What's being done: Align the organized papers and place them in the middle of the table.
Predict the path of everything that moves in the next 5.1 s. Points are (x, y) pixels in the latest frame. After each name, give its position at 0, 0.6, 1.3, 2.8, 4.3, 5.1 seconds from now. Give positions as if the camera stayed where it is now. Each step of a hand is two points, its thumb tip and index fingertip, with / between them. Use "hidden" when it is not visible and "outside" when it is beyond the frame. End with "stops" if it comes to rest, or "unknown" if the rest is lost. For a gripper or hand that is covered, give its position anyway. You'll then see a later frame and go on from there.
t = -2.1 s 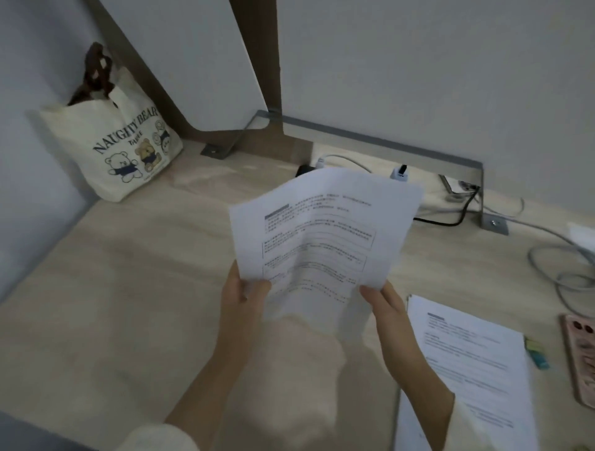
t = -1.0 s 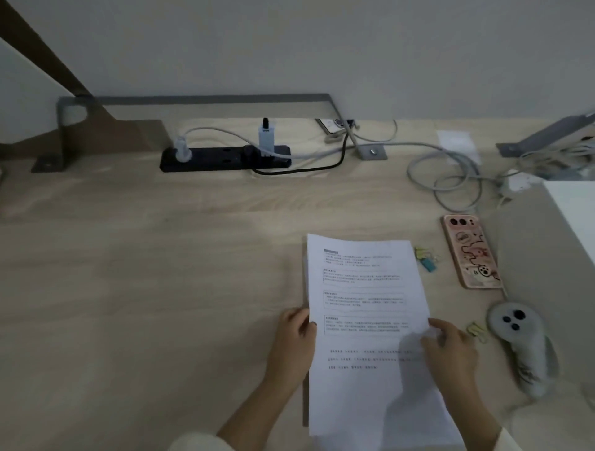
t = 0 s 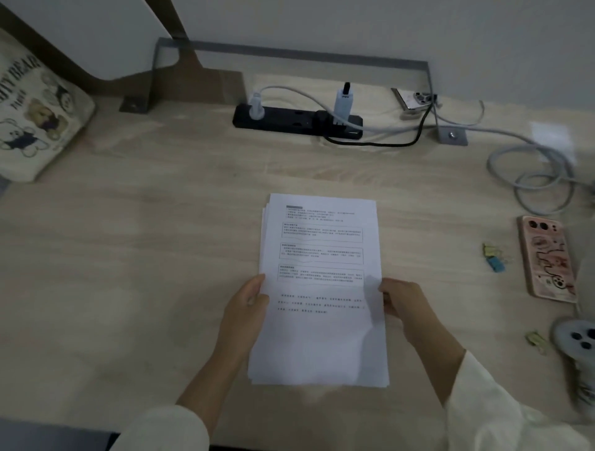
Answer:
sheaf of printed white papers: (322, 286) (318, 260) (330, 213) (341, 217) (351, 264) (289, 215)
left hand: (265, 296)/(269, 274) (278, 256)/(280, 244) (264, 226)/(264, 197) (267, 219)/(269, 207) (383, 214)/(355, 213) (204, 245)/(198, 220)
right hand: (380, 291)/(382, 292) (363, 271)/(352, 251) (370, 235)/(363, 213) (377, 242)/(371, 215) (358, 274)/(353, 251) (359, 245)/(356, 236)

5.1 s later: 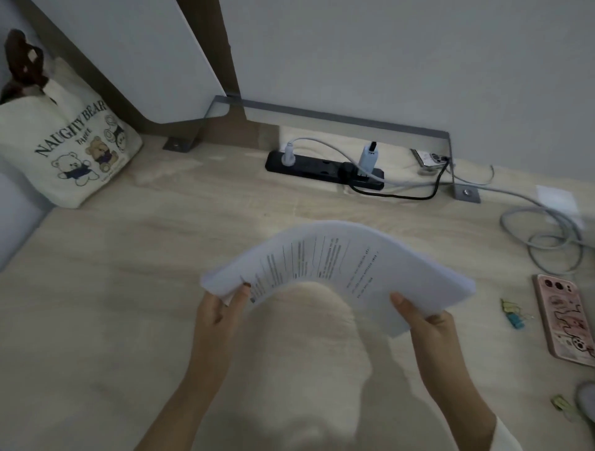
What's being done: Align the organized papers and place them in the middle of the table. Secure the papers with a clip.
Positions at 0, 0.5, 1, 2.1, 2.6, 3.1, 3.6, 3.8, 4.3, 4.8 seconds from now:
sheaf of printed white papers: (330, 262) (326, 281) (330, 274) (339, 275) (350, 278) (358, 333) (353, 335) (359, 334) (380, 342) (380, 346)
left hand: (249, 285)/(249, 262) (248, 292)/(245, 271) (247, 279)/(253, 263) (278, 250)/(287, 226) (286, 290)/(282, 261) (307, 275)/(308, 277) (304, 281)/(303, 288) (310, 279)/(314, 284) (339, 283)/(338, 290) (339, 285)/(340, 287)
right hand: (392, 295)/(391, 286) (382, 307)/(382, 287) (379, 306)/(377, 295) (395, 293)/(380, 271) (402, 301)/(391, 291) (409, 331)/(388, 316) (491, 307)/(504, 302) (476, 309)/(490, 300) (525, 375)/(539, 368) (483, 344)/(500, 327)

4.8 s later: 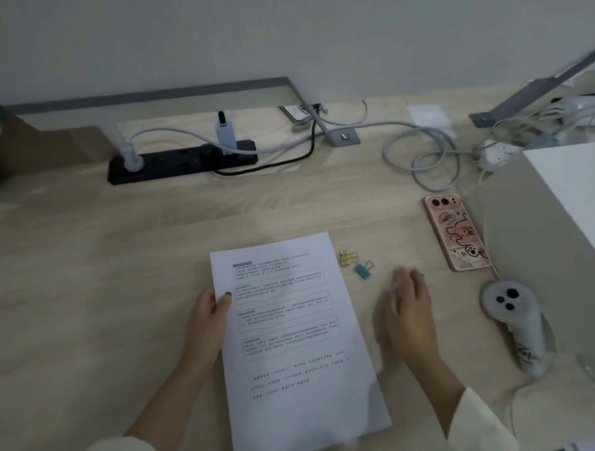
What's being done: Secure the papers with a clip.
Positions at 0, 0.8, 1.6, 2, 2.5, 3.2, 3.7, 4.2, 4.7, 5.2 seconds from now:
sheaf of printed white papers: (293, 337) (168, 372) (139, 381) (143, 378) (87, 383) (105, 372) (119, 366) (125, 365) (123, 366) (109, 362)
yellow binder clip: (347, 259) (289, 246) (128, 331) (123, 334) (75, 327) (93, 310) (116, 308) (115, 309) (84, 298) (66, 309)
left hand: (229, 291)/(233, 292) (88, 349)/(95, 347) (68, 352)/(78, 354) (60, 331)/(67, 335) (11, 328)/(23, 322) (22, 345)/(23, 333) (43, 341)/(42, 338) (50, 326)/(60, 326) (51, 324)/(56, 323) (42, 324)/(49, 326)
right hand: (390, 289)/(402, 265) (291, 245)/(300, 249) (115, 332)/(107, 333) (111, 333)/(101, 333) (55, 324)/(55, 322) (75, 297)/(88, 325) (101, 297)/(108, 322) (105, 297)/(107, 322) (59, 288)/(86, 297) (20, 307)/(69, 304)

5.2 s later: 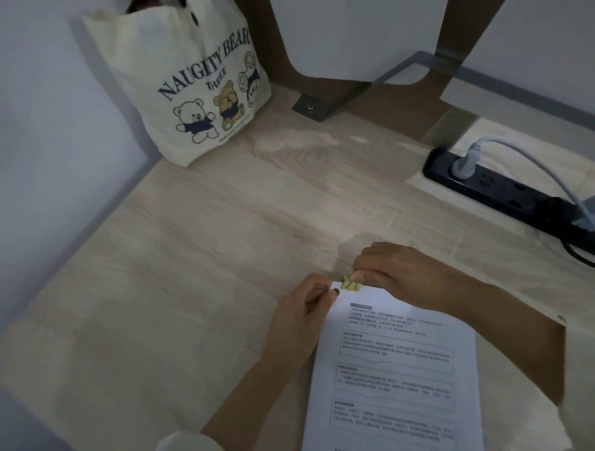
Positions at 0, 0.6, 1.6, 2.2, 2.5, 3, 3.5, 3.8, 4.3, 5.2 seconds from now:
sheaf of printed white papers: (395, 395) (397, 395) (405, 423) (401, 425) (400, 427) (400, 417) (400, 417) (400, 417) (399, 405) (398, 403)
yellow binder clip: (351, 284) (349, 291) (352, 297) stops
yellow binder clip: outside outside outside outside outside (584, 414) (522, 372) (414, 368) (417, 312) (393, 302)
left hand: (338, 290)/(338, 293) (333, 294)/(336, 294) (348, 345)/(331, 290) (351, 351)/(333, 297) (355, 349)/(336, 295) (374, 373)/(345, 312) (414, 369)/(400, 342) (412, 345)/(431, 373) (398, 290)/(391, 291) (384, 297)/(378, 299)
right hand: (346, 271)/(355, 281) (345, 277)/(357, 290) (510, 384)/(512, 355) (396, 298)/(390, 285) (463, 305)/(457, 288) (584, 421)/(593, 402) (549, 352)/(518, 332) (425, 339)/(405, 341) (422, 298)/(446, 331) (386, 287)/(405, 300)

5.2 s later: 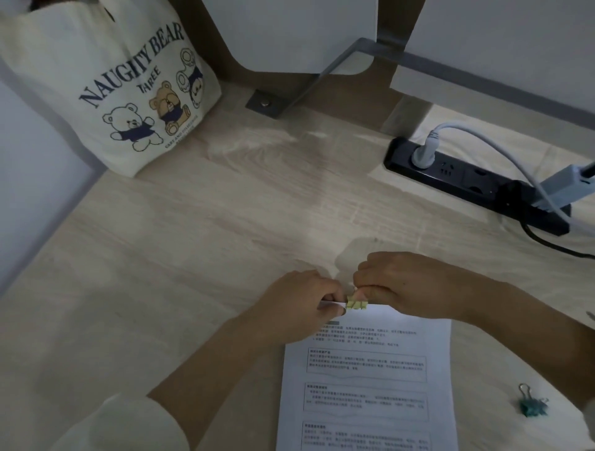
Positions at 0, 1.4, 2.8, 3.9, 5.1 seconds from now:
sheaf of printed white papers: (367, 407) (368, 411) (383, 422) (371, 404) (376, 411)
yellow binder clip: (357, 303) (399, 315) stops
teal binder clip: (533, 406) (533, 406) (429, 342) (436, 314) (468, 332)
left hand: (347, 299)/(342, 300) (337, 297)/(337, 291) (438, 318)/(444, 338) (410, 304)/(410, 307) (418, 314)/(424, 316)
right hand: (347, 289)/(368, 300) (390, 277)/(404, 292) (452, 328)/(447, 348) (429, 289)/(435, 312) (428, 312)/(436, 324)

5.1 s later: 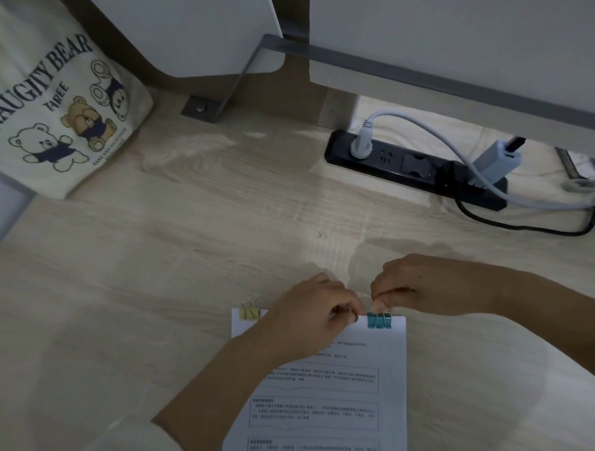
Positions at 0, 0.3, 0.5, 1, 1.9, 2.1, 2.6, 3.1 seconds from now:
sheaf of printed white papers: (316, 409) (315, 411) (315, 405) (311, 389) (313, 435) (328, 441) (223, 266) (179, 232)
yellow binder clip: (250, 312) (250, 312) (250, 312) (265, 299) (293, 275) (309, 281) (188, 138) (159, 126)
yellow binder clip: (293, 315) (293, 315) (293, 315) (293, 315) (356, 334) (381, 347) (228, 152) (182, 132)
teal binder clip: (379, 321) (378, 325) (378, 315) (378, 315) (450, 388) (484, 406) (294, 166) (224, 144)
left hand: (357, 306)/(366, 306) (356, 309)/(365, 309) (351, 300)/(361, 300) (292, 290)/(284, 241) (248, 402)/(257, 402) (256, 402)/(267, 398) (149, 281)/(141, 247) (141, 315)/(129, 263)
right hand: (365, 303)/(379, 313) (367, 312)/(375, 316) (391, 283)/(378, 279) (367, 378)/(356, 359) outside outside (282, 312)/(279, 287) (233, 285)/(240, 244)

